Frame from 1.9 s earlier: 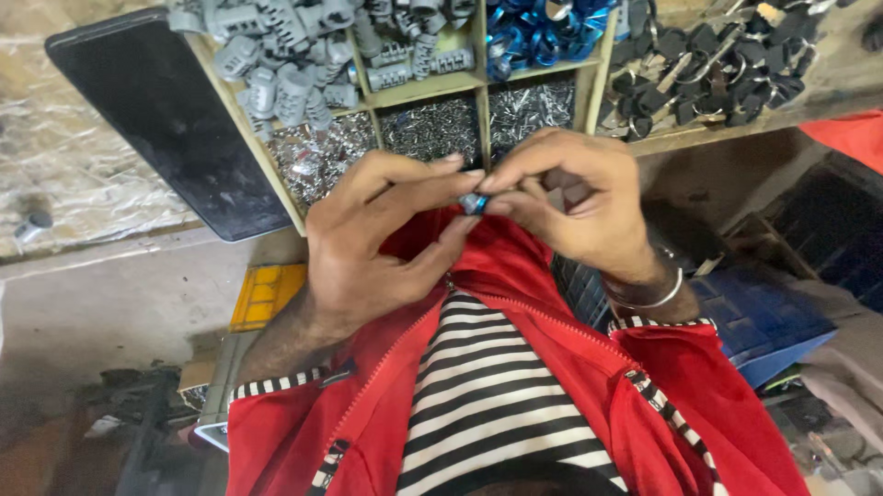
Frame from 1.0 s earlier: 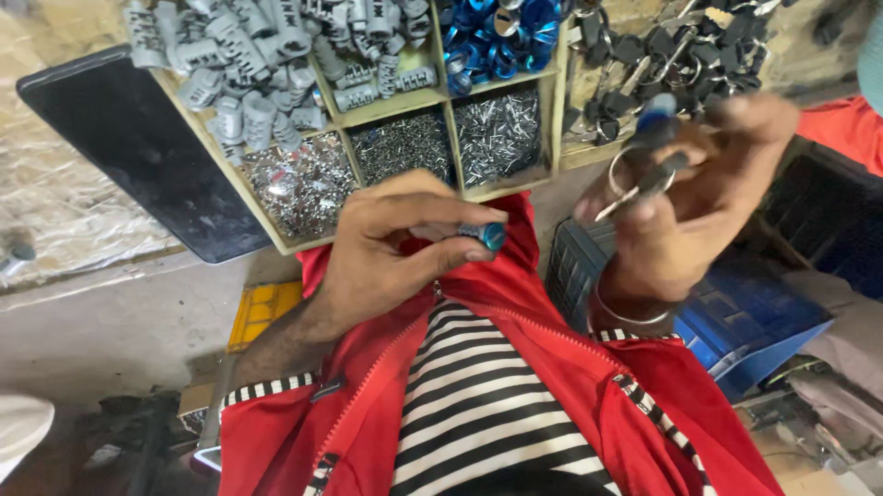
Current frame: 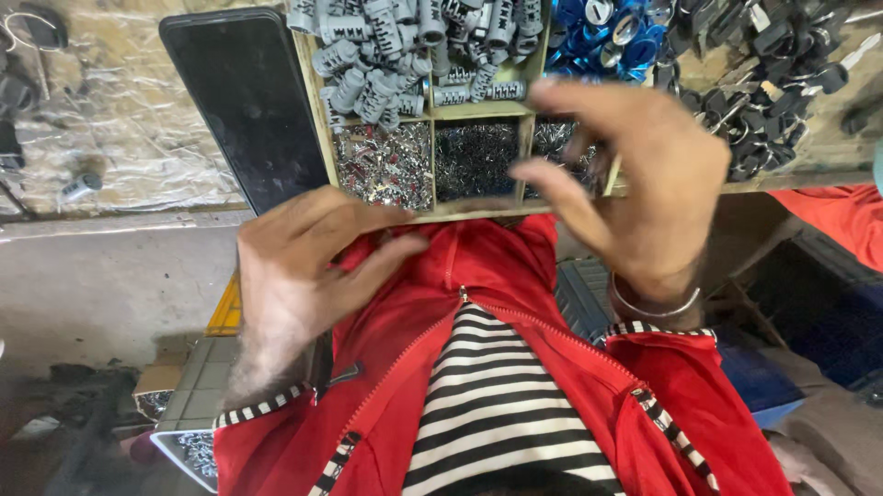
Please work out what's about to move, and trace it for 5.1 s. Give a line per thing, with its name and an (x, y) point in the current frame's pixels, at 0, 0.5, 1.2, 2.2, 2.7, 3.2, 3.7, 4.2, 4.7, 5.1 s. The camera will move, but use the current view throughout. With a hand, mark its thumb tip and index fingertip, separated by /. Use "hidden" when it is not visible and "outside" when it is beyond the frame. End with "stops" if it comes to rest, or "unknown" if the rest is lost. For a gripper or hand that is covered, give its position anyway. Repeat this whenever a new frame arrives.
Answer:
tiny metal lock part: hidden hidden (410, 232) (460, 239) (479, 249) (499, 238) (519, 221) (494, 225) (410, 208) (448, 198)
left hand: (413, 241)/(393, 217) (393, 213)/(379, 200) (402, 236)/(390, 216) (440, 240)/(447, 221) (462, 258)/(467, 241) (483, 246)/(487, 232) (501, 220)/(523, 220) (482, 225)/(486, 219) (398, 210)/(399, 196) (435, 204)/(428, 192)
right hand: (510, 166)/(545, 100) (486, 203)/(487, 186) (492, 209)/(507, 190) (482, 241)/(511, 208) (533, 194)/(546, 186) (551, 188)/(565, 185) (510, 226)/(546, 228) (485, 232)/(516, 233) (476, 102)/(456, 54) (515, 97)/(517, 46)

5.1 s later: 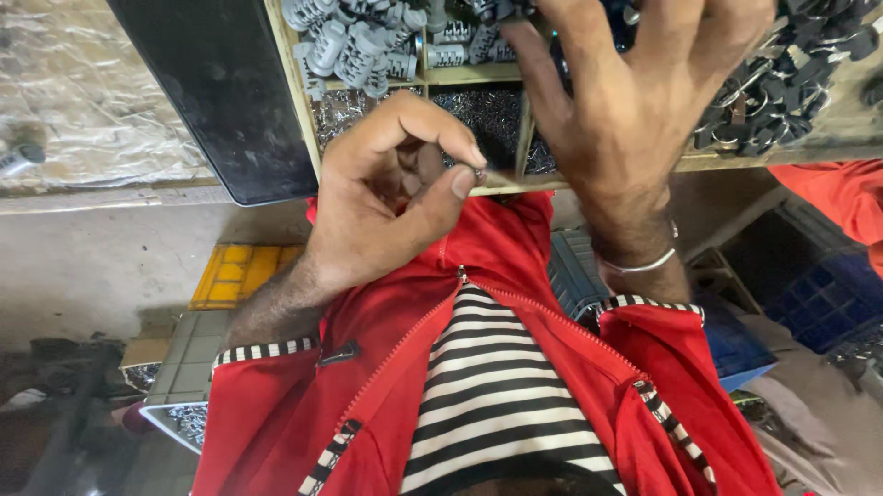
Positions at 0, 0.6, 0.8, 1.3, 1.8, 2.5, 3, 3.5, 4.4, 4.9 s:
grey lock cylinder: hidden (516, 196) (507, 189) (490, 187) (526, 233) (517, 222) (507, 188) (511, 189) (535, 233) (532, 217)
shiny blue lock cap: hidden hidden hidden hidden hidden (542, 209) (530, 189) (523, 191) (554, 240) (550, 222)
black-headed keys on a ring: hidden hidden hidden hidden hidden hidden hidden hidden (684, 141) (576, 211)
tiny metal lock part: (479, 174) (493, 205) hidden hidden hidden hidden hidden hidden hidden hidden
left hand: (463, 180)/(457, 167) (480, 211)/(474, 199) (483, 204)/(466, 194) (474, 199)/(453, 184) (511, 262)/(533, 205) (510, 236)/(535, 202) (495, 202)/(513, 166) (495, 212)/(510, 172) (540, 261)/(559, 218) (530, 235)/(548, 204)
right hand: (555, 56)/outside (516, 193)/(537, 157) (525, 181)/(517, 167) (503, 180)/(508, 169) (500, 251)/(534, 249) (532, 209)/(548, 215) (548, 186)/(562, 169) (541, 188)/(555, 173) (713, 147)/(746, 150) (576, 236)/(605, 203)

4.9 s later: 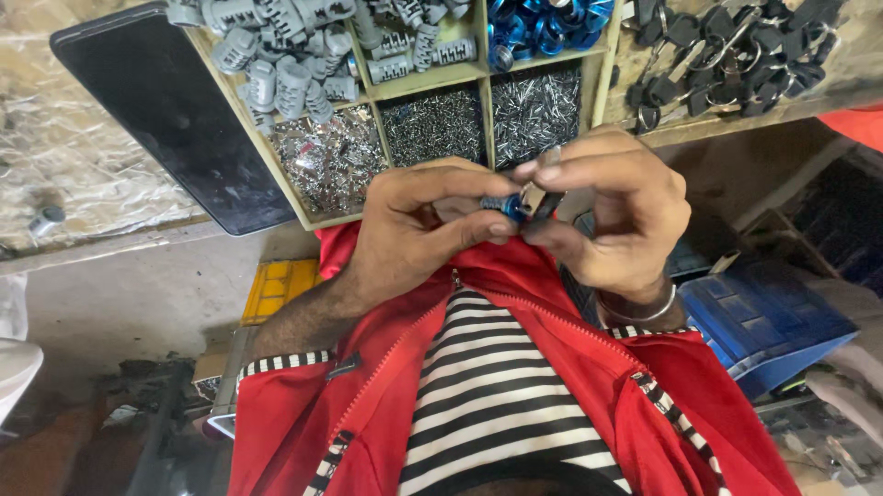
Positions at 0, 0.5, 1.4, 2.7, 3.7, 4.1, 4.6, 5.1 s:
grey lock cylinder: (495, 205) (519, 217) (442, 266) hidden hidden hidden hidden hidden
shiny blue lock cap: (515, 208) (541, 220) (461, 264) hidden hidden hidden hidden hidden
black-headed keys on a ring: (541, 193) (601, 179) (477, 240) hidden hidden hidden hidden hidden
left hand: (497, 223)/(509, 190) (518, 236)/(535, 201) (452, 300)/(450, 246) (366, 189)/(344, 188) (335, 286)/(323, 256) (429, 198)/(437, 176) (452, 197)/(460, 174) (450, 212)/(455, 186)
right hand: (544, 218)/(569, 180) (619, 206)/(651, 165) (527, 275)/(505, 243) (455, 168)/(470, 155) (470, 189)/(470, 169) (511, 189)/(519, 175) (499, 192)/(496, 178) (492, 201)/(491, 188)

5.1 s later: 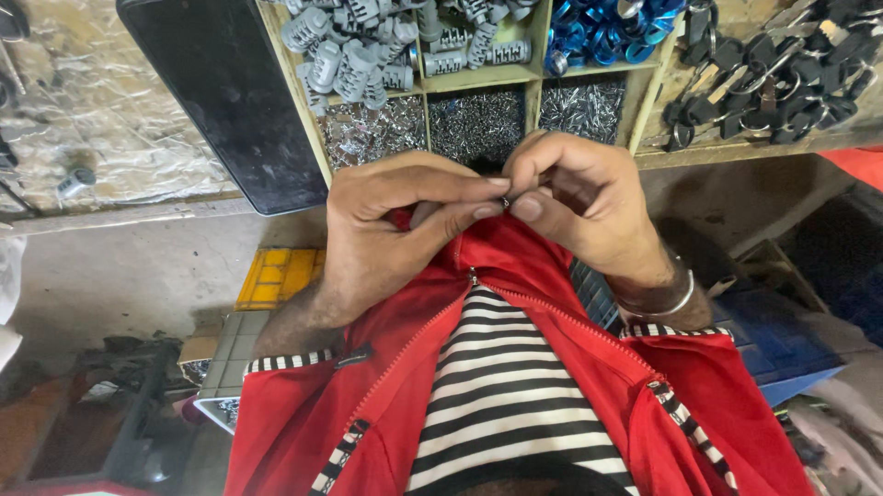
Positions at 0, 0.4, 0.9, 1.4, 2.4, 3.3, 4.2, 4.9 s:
grey lock cylinder: hidden hidden hidden hidden hidden (510, 191) (492, 177) (499, 183)
tiny metal lock part: (505, 203) (493, 191) (509, 199) (540, 176) (466, 197) (492, 192) hidden hidden
left hand: (482, 211)/(492, 186) (481, 197)/(481, 176) (494, 206)/(495, 190) (519, 172)/(555, 174) (453, 199)/(443, 187) (490, 202)/(472, 190) (490, 180)/(460, 168) (495, 217)/(503, 184)
right hand: (522, 205)/(522, 191) (520, 176)/(536, 148) (581, 146)/(605, 139) (536, 177)/(570, 184) (505, 20)/outside (525, 193)/(521, 170) (516, 172)/(509, 155) (591, 63)/(617, 31)

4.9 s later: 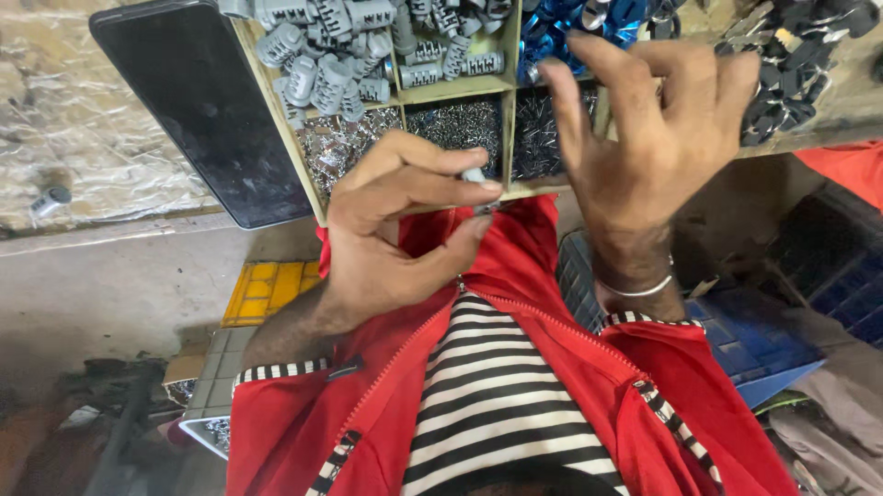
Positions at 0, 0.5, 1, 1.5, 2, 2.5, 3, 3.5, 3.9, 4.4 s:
grey lock cylinder: (480, 190) (502, 205) (486, 216) (508, 236) (486, 224) (462, 241) (660, 47) stops
shiny blue lock cap: hidden (520, 188) (494, 219) (526, 240) (505, 229) (484, 242) hidden hidden hidden hidden
black-headed keys on a ring: hidden hidden hidden hidden (550, 232) (534, 213) hidden hidden hidden hidden
left hand: (477, 223)/(483, 191) (497, 229)/(507, 183) (481, 235)/(484, 193) (512, 256)/(526, 220) (494, 247)/(507, 210) (471, 262)/(480, 227) (376, 171)/(360, 162) (367, 229)/(346, 213) (402, 210)/(389, 189) (470, 216)/(476, 194)
right hand: (564, 72)/(586, 41) (534, 198)/(561, 163) (516, 226)/(519, 201) (654, 88)/(701, 60) (580, 225)/(592, 197) (508, 257)/(511, 253) (682, 108)/(696, 85) (465, 167)/(466, 154) (468, 171)/(472, 155) (514, 206)/(516, 196)

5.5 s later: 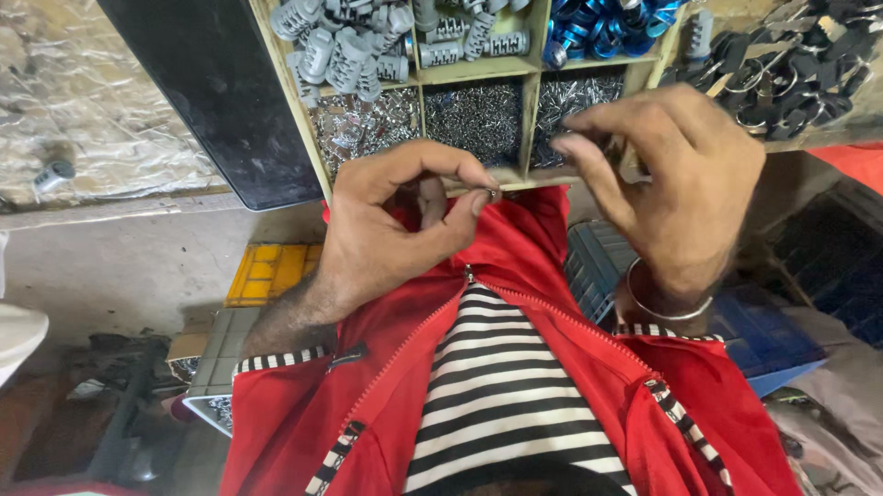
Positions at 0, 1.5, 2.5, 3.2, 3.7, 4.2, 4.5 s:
grey lock cylinder: hidden hidden hidden hidden (503, 193) (476, 188) hidden
tiny metal lock part: (493, 193) (521, 193) (455, 180) (470, 176) (485, 189) hidden hidden
left hand: (480, 201)/(485, 176) (505, 200)/(510, 183) (444, 187)/(436, 172) (457, 183)/(449, 162) (475, 200)/(462, 184) (468, 190)/(446, 171) (493, 214)/(501, 171)
right hand: (546, 145)/(569, 123) (515, 192)/(554, 182) (518, 64)/outside (524, 33)/outside (519, 188)/(516, 164) (483, 181)/(498, 175) (497, 153)/(522, 132)

